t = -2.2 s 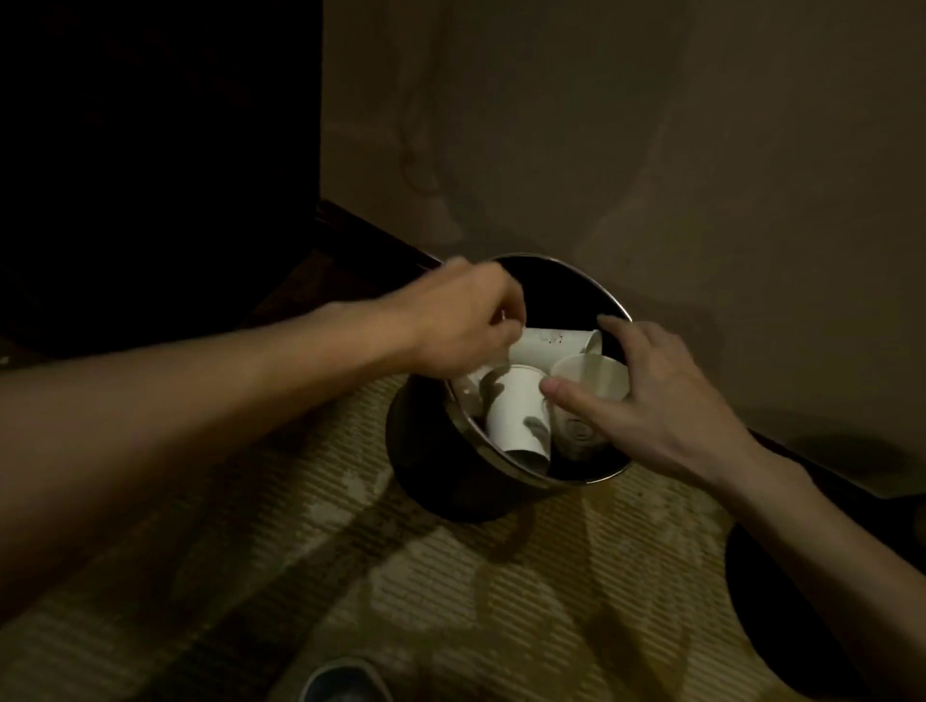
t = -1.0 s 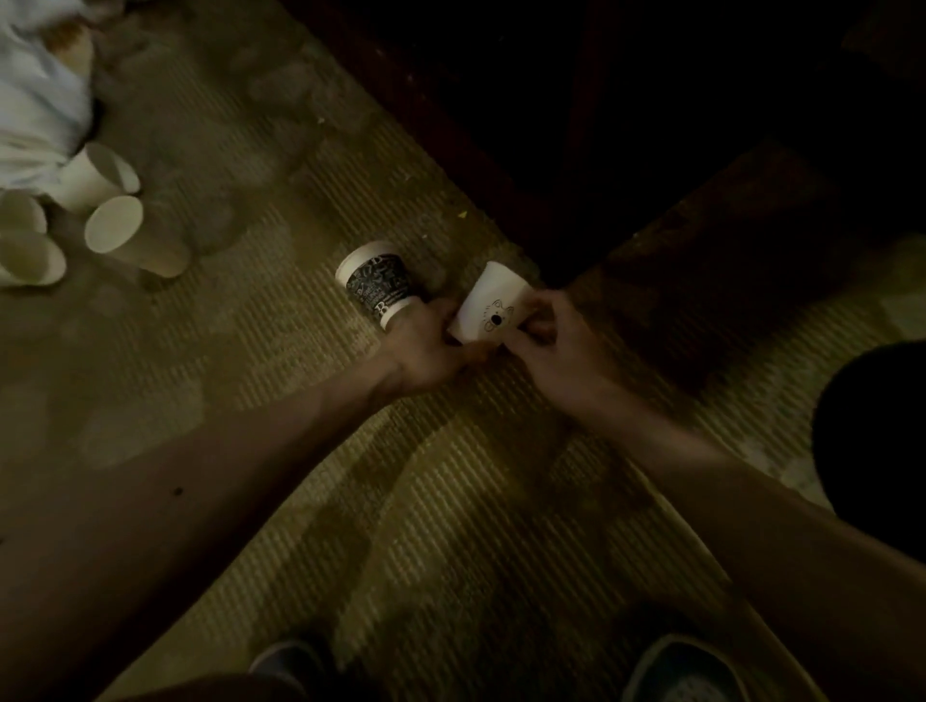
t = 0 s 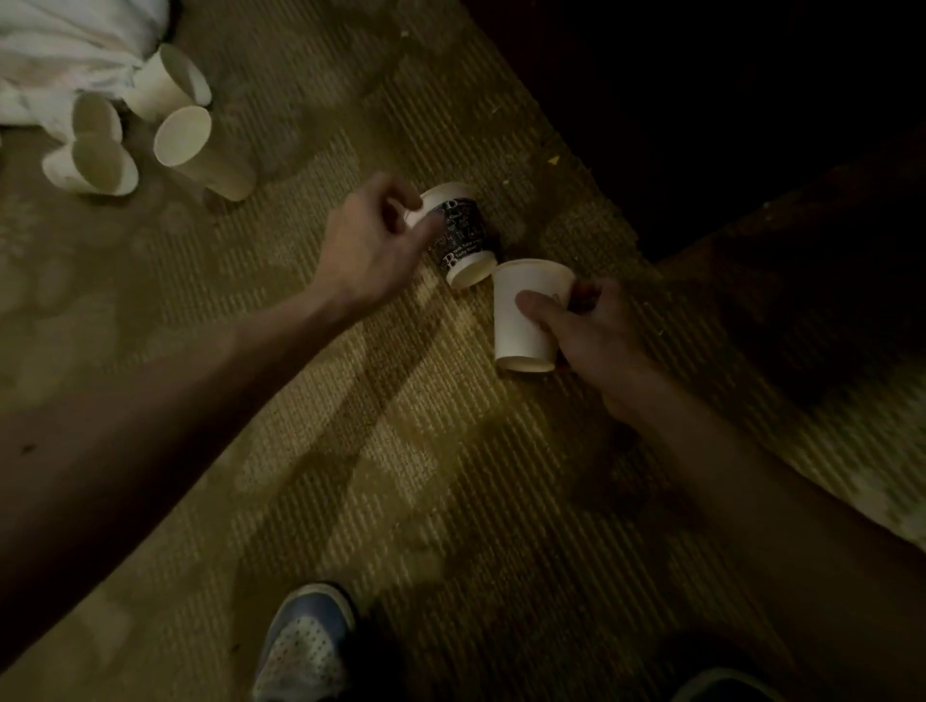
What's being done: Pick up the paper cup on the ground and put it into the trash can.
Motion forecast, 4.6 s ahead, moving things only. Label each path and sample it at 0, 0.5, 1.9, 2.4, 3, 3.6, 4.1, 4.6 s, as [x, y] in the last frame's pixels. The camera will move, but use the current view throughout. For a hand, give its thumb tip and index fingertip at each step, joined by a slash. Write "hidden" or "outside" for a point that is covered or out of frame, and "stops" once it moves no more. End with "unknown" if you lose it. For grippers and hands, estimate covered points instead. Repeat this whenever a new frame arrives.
white paper cup with bear print: [528, 314] [527, 322] [217, 243] [237, 289] [202, 258] hidden hidden hidden
black patterned paper cup: [459, 234] [431, 287] [281, 310] [305, 332] [368, 318] hidden hidden hidden
white paper cup with small drawing: [204, 152] [204, 152] [205, 156] [217, 325] [257, 360] hidden outside outside
left hand: [441, 209]/[420, 203] [400, 248]/[410, 277] [199, 178]/[207, 174] [204, 267]/[205, 295] [268, 215]/[314, 235] unknown
right hand: [522, 292]/[565, 284] [509, 307]/[548, 289] [254, 221]/[262, 243] [270, 267]/[299, 286] [361, 167]/[330, 233] unknown

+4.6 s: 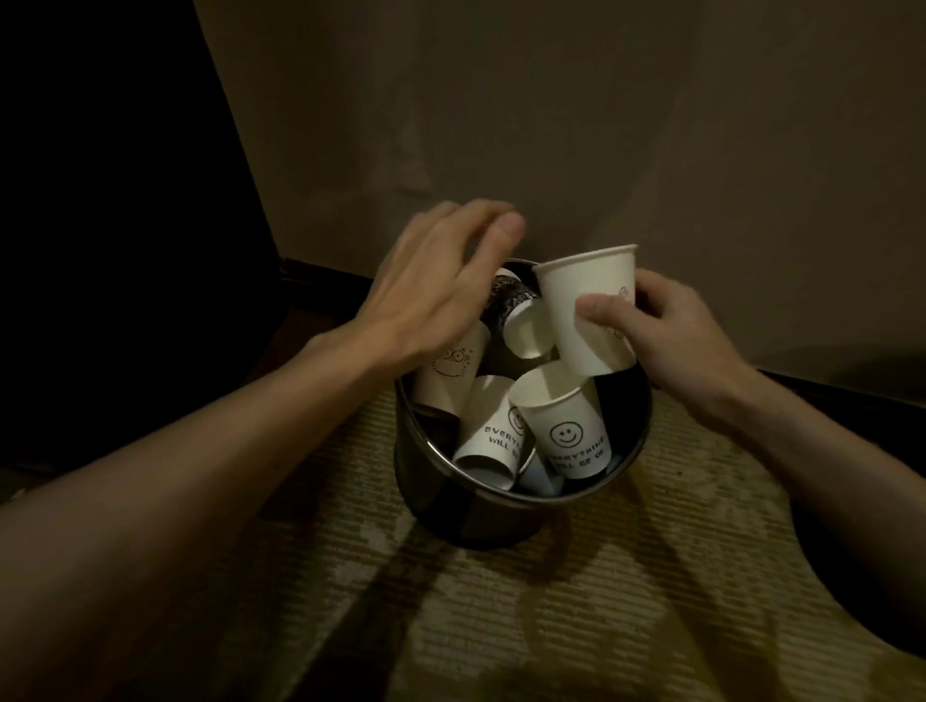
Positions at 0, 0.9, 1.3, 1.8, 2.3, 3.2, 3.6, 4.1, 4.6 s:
white paper cup with bear print: [590, 308] [498, 416] [511, 428] stops
left hand: [513, 216]/[519, 212] [472, 369]/[479, 335] outside unknown
right hand: [577, 295]/[585, 280] [495, 403]/[514, 347] outside/[13, 569] unknown

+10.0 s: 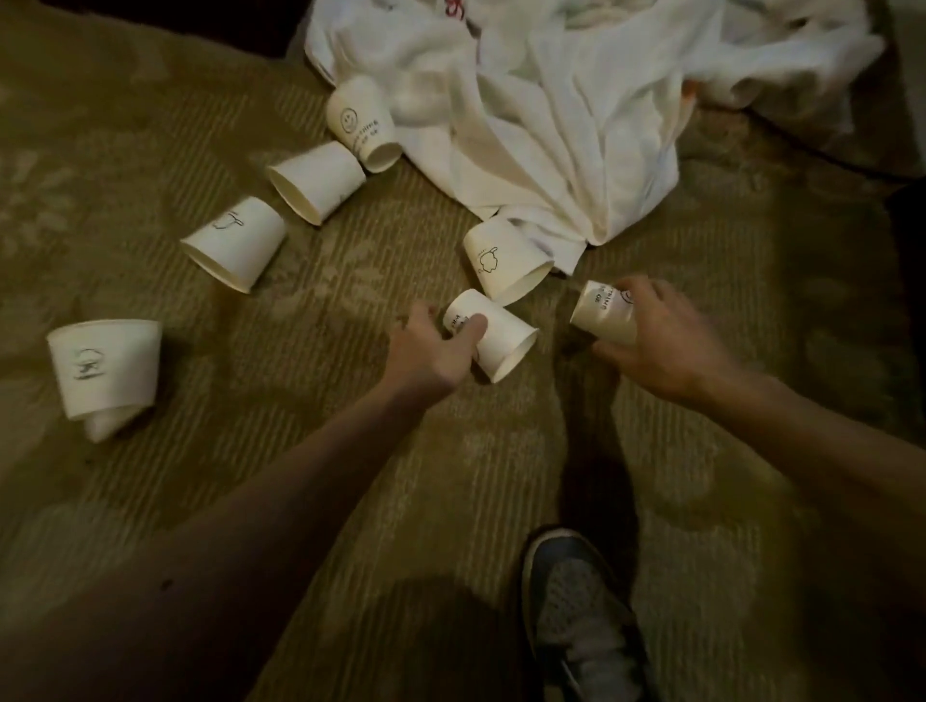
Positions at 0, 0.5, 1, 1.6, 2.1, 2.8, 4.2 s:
smiley-face paper cup: [491, 334] [495, 343] [469, 307] [438, 345] [332, 598] hidden hidden
dented paper cup with apple drawing: [506, 261] [506, 261] [504, 258] [485, 317] [429, 487] hidden hidden
smiley-face paper cup: [608, 313] [586, 311] [563, 198] [511, 275] [464, 436] hidden hidden
left hand: [483, 315]/[435, 302] [516, 318]/[462, 296] [458, 244]/[443, 252] [443, 286]/[456, 307] [327, 442]/[370, 485] unknown
right hand: [593, 347]/[612, 284] [571, 344]/[580, 291] [546, 181]/[536, 193] [496, 267]/[478, 282] [421, 400]/[411, 453] unknown

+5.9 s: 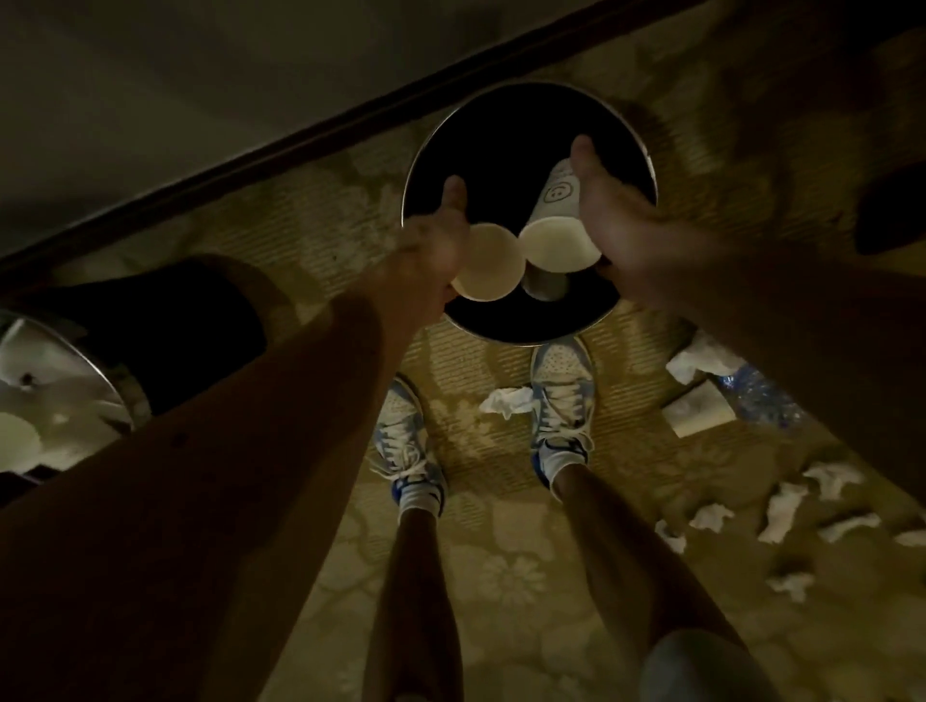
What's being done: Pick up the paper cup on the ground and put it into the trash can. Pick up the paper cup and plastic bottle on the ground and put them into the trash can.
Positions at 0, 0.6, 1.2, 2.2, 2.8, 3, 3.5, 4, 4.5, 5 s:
smiley-face paper cup: [486, 262] [139, 659] hidden hidden hidden hidden hidden hidden hidden hidden
right hand: [579, 149]/[579, 194] outside unknown

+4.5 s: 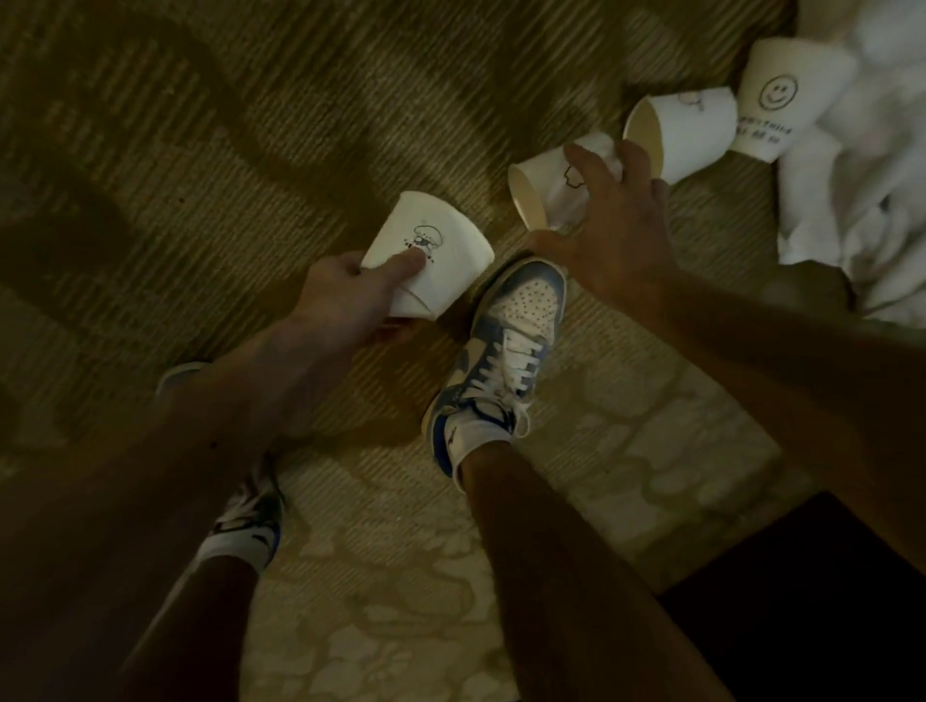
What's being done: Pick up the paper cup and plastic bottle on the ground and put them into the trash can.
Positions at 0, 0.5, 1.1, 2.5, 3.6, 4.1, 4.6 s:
flattened paper cup with cartoon logo: [428, 255] [420, 327] [530, 304] [604, 286] hidden hidden hidden
paper cup with apple drawing: [561, 182] [530, 193] [540, 208] [620, 196] hidden hidden hidden
paper cup with apple drawing: [683, 133] [683, 133] [681, 132] [660, 195] hidden hidden hidden
smiley-face paper cup: [789, 97] [789, 97] [789, 97] [714, 264] hidden hidden hidden
left hand: [419, 251]/[405, 257] [430, 312]/[387, 214] [546, 245]/[533, 237] [653, 213]/[622, 226] unknown
right hand: [526, 237]/[566, 149] [514, 179]/[542, 163] [632, 154]/[664, 158] [694, 197]/[708, 184] unknown

